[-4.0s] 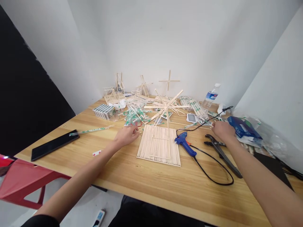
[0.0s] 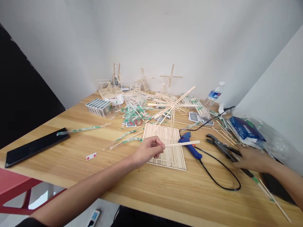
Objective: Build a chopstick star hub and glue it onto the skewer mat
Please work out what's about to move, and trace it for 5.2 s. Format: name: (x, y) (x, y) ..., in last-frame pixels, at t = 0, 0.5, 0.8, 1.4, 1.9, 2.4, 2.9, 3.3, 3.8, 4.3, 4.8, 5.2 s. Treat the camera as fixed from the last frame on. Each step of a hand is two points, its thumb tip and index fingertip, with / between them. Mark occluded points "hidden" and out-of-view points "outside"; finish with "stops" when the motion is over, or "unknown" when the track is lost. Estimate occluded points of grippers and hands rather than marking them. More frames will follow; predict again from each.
black and gray cutting pliers: hidden (226, 160) (209, 162) (180, 165) (180, 163) (177, 164) (174, 166) (178, 166) stops
pair of wooden chopsticks: (176, 145) (175, 138) (177, 137) (175, 141) stops
left hand: (168, 147)/(162, 147) (166, 141)/(159, 144) (166, 141)/(158, 145) (169, 142)/(162, 145) (155, 130)/(163, 138) (168, 144)/(160, 145) stops

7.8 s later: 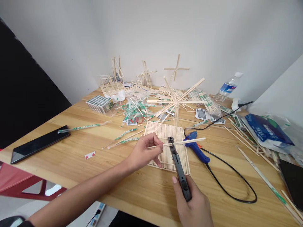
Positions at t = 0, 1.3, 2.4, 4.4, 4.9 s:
black and gray cutting pliers: (179, 169) (179, 169) (178, 170) (177, 166) (231, 155)
pair of wooden chopsticks: (176, 143) (176, 143) (175, 144) (165, 144) (159, 143)
left hand: (168, 148)/(160, 148) (167, 146)/(160, 147) (169, 149)/(160, 149) (166, 147)/(158, 147) (162, 142)/(160, 142)
right hand: (173, 178)/(174, 183) (172, 177)/(174, 185) (174, 182)/(172, 180) (175, 177)/(179, 188) (225, 160)/(239, 160)

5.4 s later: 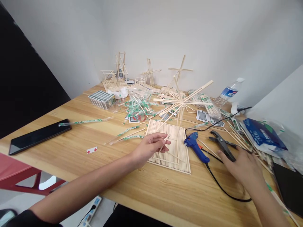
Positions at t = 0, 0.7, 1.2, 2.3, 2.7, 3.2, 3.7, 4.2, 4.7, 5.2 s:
pair of wooden chopsticks: (163, 144) (166, 141) (170, 148) (170, 149) (163, 139) (167, 145) (167, 148) (168, 149) (172, 150) (172, 150)
short cut chopstick pieces: (209, 149) (209, 149) (209, 149) (209, 149) (209, 149) (209, 149) (209, 149) (213, 135) (179, 149) (177, 149)
left hand: (170, 140)/(167, 137) (171, 140)/(171, 140) (171, 149)/(173, 148) (171, 151)/(172, 152) (167, 138)/(164, 140) (173, 145)/(165, 146) (173, 147)/(169, 147) (174, 149)/(170, 148) (173, 154)/(173, 155) (173, 154)/(171, 155)
right hand: (219, 148)/(235, 146) (180, 148)/(179, 148) (175, 152)/(173, 151) (172, 154)/(169, 154) (191, 149)/(189, 140) (182, 153)/(185, 145) (210, 141)/(206, 138) (213, 140)/(210, 135) (176, 153)/(175, 153) (175, 153)/(174, 153)

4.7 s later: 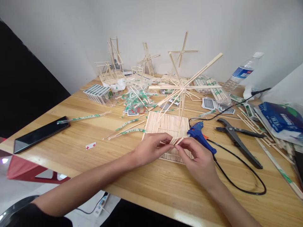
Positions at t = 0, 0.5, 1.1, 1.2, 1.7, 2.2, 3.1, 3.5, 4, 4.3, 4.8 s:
pair of wooden chopsticks: (173, 143) (173, 142) (172, 152) (173, 156) (174, 162) (176, 158) (182, 150) (184, 145) (181, 142) (179, 145) (177, 143)
short cut chopstick pieces: (179, 142) (177, 141) (178, 153) (179, 157) (178, 163) (181, 159) (188, 152) (191, 147) stops
left hand: (174, 146)/(173, 148) (174, 146)/(171, 148) (182, 158)/(176, 153) (182, 163)/(178, 157) (180, 168)/(171, 150) (180, 163)/(176, 148) (185, 158)/(182, 158) (184, 150)/(181, 157) (185, 157)/(182, 142) (183, 148)/(183, 151) (182, 145)/(180, 151)
right hand: (177, 146)/(176, 146) (176, 146)/(175, 145) (181, 143)/(177, 142) (179, 145)/(176, 145) (173, 151)/(170, 152) (176, 147)/(179, 157) (183, 141)/(182, 149) (183, 140)/(180, 142) (193, 136)/(188, 137) (188, 140)/(184, 140) (186, 140)/(183, 138)

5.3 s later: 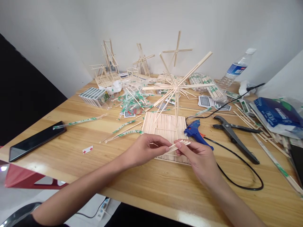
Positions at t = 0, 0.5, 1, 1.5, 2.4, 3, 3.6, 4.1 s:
pair of wooden chopsticks: (174, 147) (171, 151) (168, 140) (166, 140) (170, 146) (172, 156) (176, 142) (170, 141)
short cut chopstick pieces: (180, 147) (177, 153) (198, 153) hidden hidden hidden hidden (205, 161)
left hand: (171, 149)/(173, 148) (172, 156)/(172, 154) (168, 143)/(168, 143) (171, 141)/(164, 139) (176, 149)/(168, 146) (181, 162)/(173, 157) (177, 153)/(173, 151) (174, 148)/(169, 147)
right hand: (176, 143)/(174, 147) (177, 143)/(176, 149) (192, 140)/(194, 147) (202, 138)/(194, 128) (182, 150)/(184, 142) (172, 148)/(175, 149) (175, 138)/(176, 147) (225, 138)/(229, 127)

